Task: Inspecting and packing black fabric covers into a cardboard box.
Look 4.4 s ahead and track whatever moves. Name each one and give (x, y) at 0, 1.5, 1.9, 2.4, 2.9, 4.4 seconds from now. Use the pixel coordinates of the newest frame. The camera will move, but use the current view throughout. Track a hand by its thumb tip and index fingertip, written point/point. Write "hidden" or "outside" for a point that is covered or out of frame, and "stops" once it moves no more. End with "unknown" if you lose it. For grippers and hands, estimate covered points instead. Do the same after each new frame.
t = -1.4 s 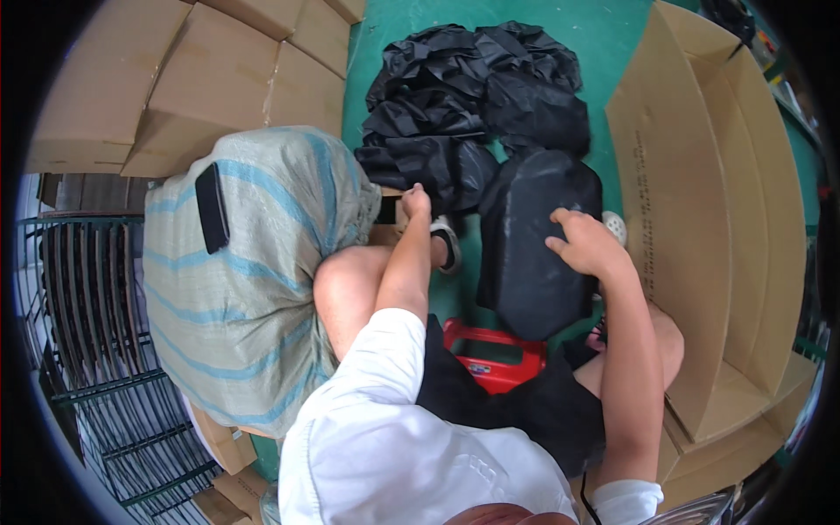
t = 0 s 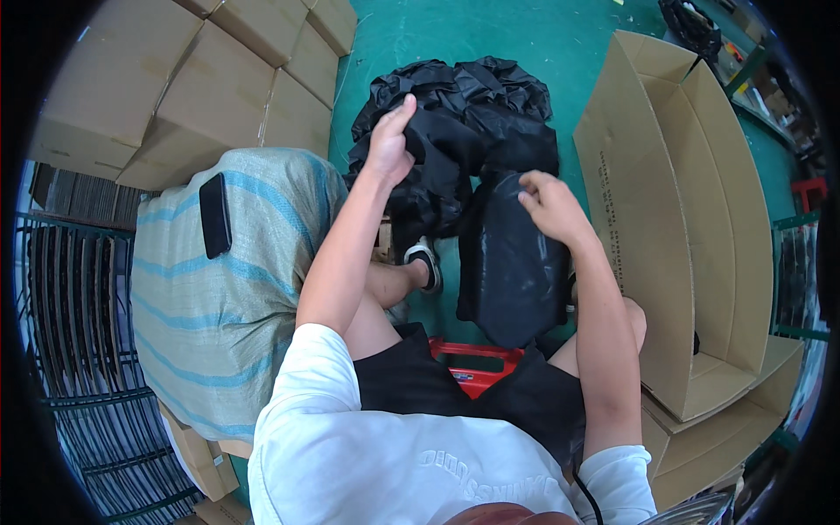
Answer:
black fabric cover: (430, 160) (496, 182) (513, 164) (523, 168) (526, 168) (533, 283)
left hand: (408, 97)/(429, 108) (428, 187)/(455, 168) (417, 143)/(444, 119) (447, 179)/(456, 157) (455, 143)/(470, 140) (450, 293)/(488, 271)
right hand: (524, 198)/(525, 183) (596, 145)/(556, 135) (624, 146)/(590, 127) (623, 142)/(591, 122) (631, 146)/(609, 126) (627, 281)/(639, 278)

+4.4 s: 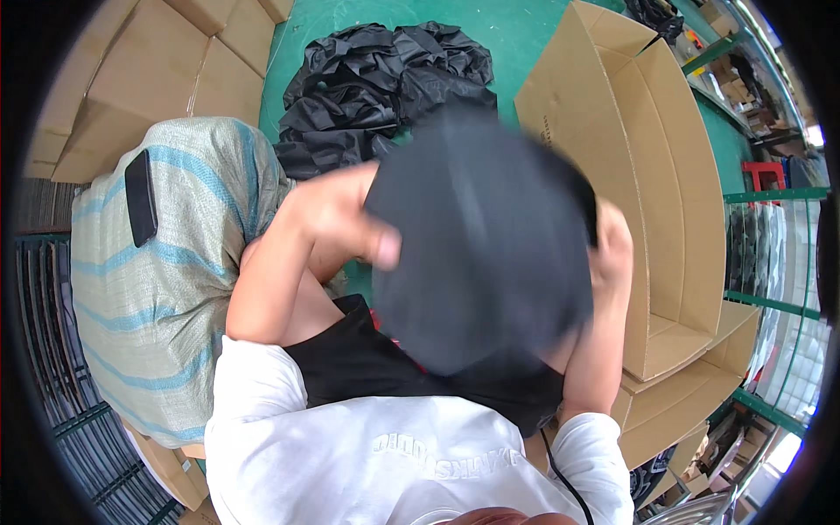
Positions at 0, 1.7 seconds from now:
black fabric cover: (479, 243) (447, 215)
left hand: (387, 258)/(428, 232) (408, 231)/(407, 236)
right hand: (580, 238)/(592, 235) (500, 216)/(499, 212)

